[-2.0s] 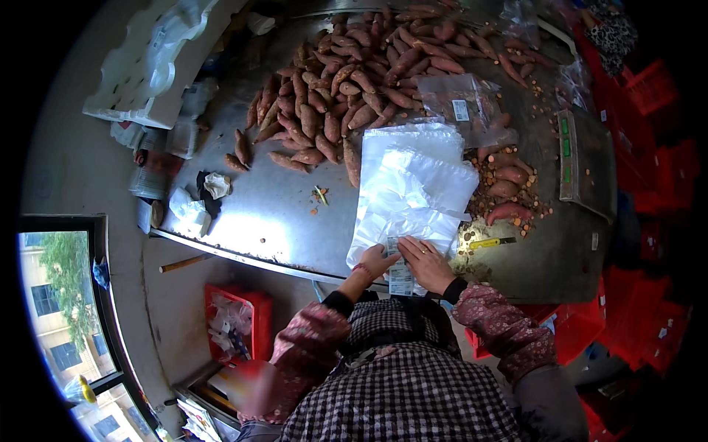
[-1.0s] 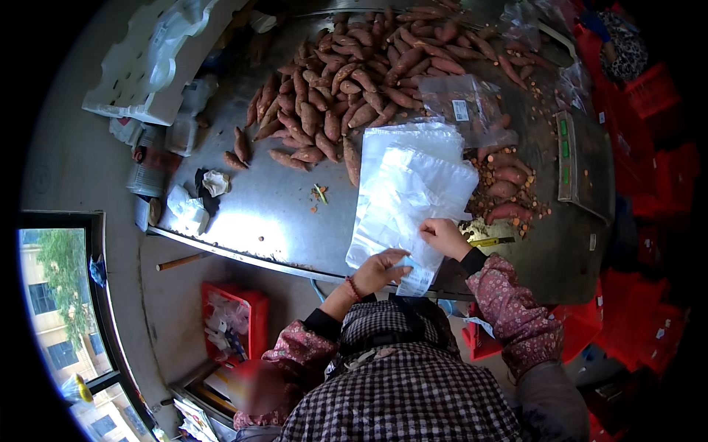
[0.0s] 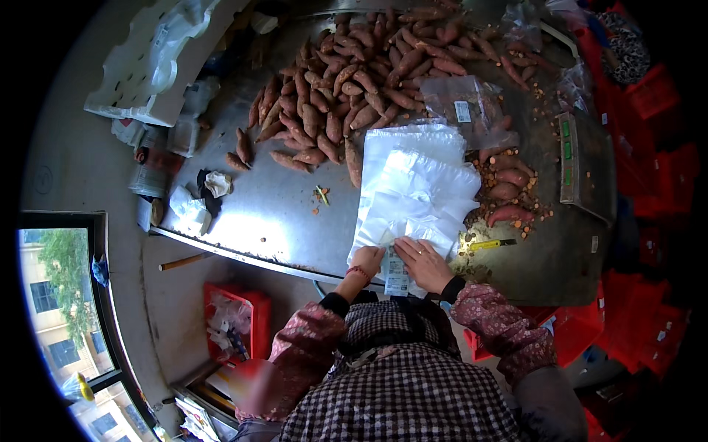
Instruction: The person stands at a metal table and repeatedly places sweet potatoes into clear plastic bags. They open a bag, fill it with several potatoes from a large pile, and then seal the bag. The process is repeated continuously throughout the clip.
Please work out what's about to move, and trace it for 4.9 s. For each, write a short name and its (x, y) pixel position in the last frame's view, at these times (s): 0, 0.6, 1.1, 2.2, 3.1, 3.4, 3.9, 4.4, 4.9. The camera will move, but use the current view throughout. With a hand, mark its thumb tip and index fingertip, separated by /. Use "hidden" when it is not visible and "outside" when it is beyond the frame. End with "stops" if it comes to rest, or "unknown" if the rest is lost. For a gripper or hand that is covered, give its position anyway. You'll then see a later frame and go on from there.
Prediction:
strip of printed labels: (397, 275) (390, 295) (394, 272) (402, 278) (402, 295) (405, 283) (397, 305) (402, 276) (405, 286)
clear plastic bag: hidden (401, 231) (416, 206) hidden hidden hidden hidden hidden hidden
clear plastic bag: hidden hidden hidden hidden (402, 230) (408, 221) (406, 224) (418, 201) hidden
left hand: (387, 249)/(379, 262) (384, 289)/(373, 289) (388, 249)/(376, 250) (397, 275)/(396, 277) (391, 291)/(390, 288) (399, 270)/(399, 264) (384, 302)/(385, 295) (391, 248)/(383, 257) (401, 263)/(392, 265)
right hand: (406, 267)/(398, 245) (409, 262)/(405, 249) (412, 250)/(409, 237) (415, 227)/(413, 226) (409, 248)/(411, 247) (414, 245)/(417, 244) (450, 195)/(451, 192) (407, 263)/(399, 245) (410, 263)/(400, 244)

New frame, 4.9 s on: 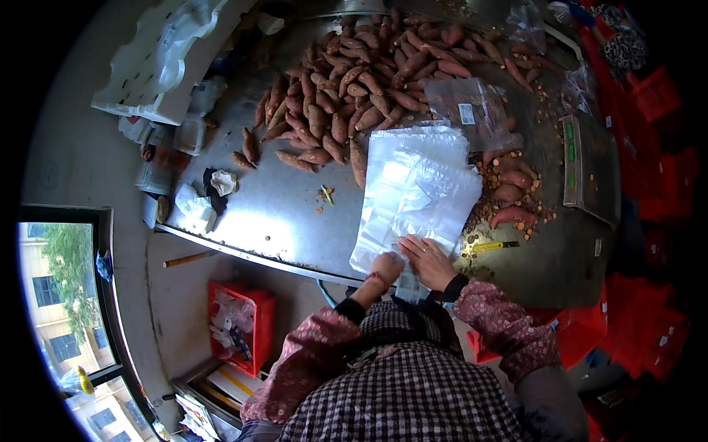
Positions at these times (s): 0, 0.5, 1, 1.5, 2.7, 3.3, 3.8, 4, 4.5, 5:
strip of printed labels: (408, 286) (404, 274) (402, 277) (400, 298) (414, 280) (409, 272) (406, 279) (410, 289) (411, 305) (399, 275)
clear plastic bag: (405, 225) (419, 212) (426, 205) hidden hidden hidden hidden hidden hidden hidden
clear plastic bag: hidden hidden hidden (410, 231) (418, 214) (424, 199) (423, 204) hidden hidden hidden
left hand: (406, 263)/(397, 265) (396, 258)/(390, 260) (381, 256)/(375, 268) (394, 296)/(384, 292) (408, 271)/(402, 268) (399, 250)/(389, 258) (400, 260)/(390, 263) (408, 273)/(398, 275) (402, 296)/(400, 294) (395, 250)/(388, 252)
right hand: (414, 263)/(405, 244) (444, 205)/(445, 203) (410, 272)/(402, 253) (412, 263)/(410, 254) (424, 240)/(428, 238) (424, 251)/(422, 239) (412, 267)/(404, 247) (415, 267)/(406, 246) (410, 256)/(412, 250) (445, 207)/(449, 202)

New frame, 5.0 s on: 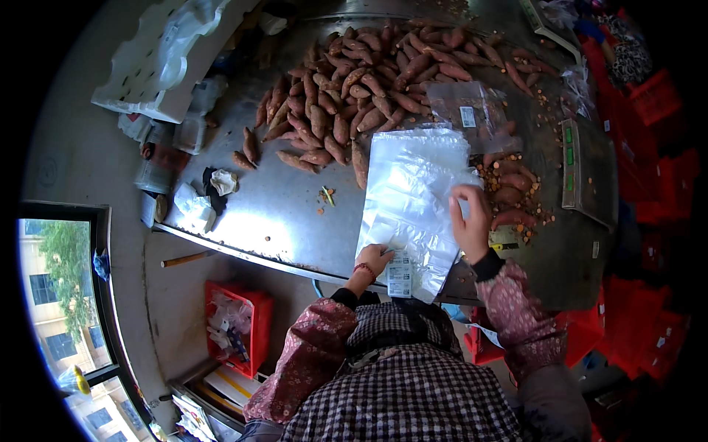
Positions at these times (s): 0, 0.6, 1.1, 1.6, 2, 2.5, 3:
strip of printed labels: (399, 276) (402, 283) (400, 298) (405, 275) (398, 276) stops
clear plastic bag: hidden hidden (411, 233) (416, 219) (418, 217) (417, 217) (421, 212)
left hand: (395, 252)/(388, 254) (396, 270)/(389, 274) (392, 298)/(389, 293) (397, 264)/(392, 264) (390, 259)/(380, 263) (390, 254)/(383, 250) (390, 270)/(377, 276)
right hand: (447, 209)/(451, 204) (414, 272)/(404, 253) (414, 256)/(417, 251) (433, 230)/(434, 228) (436, 239)/(440, 224) (412, 273)/(414, 272) (415, 269)/(400, 253)

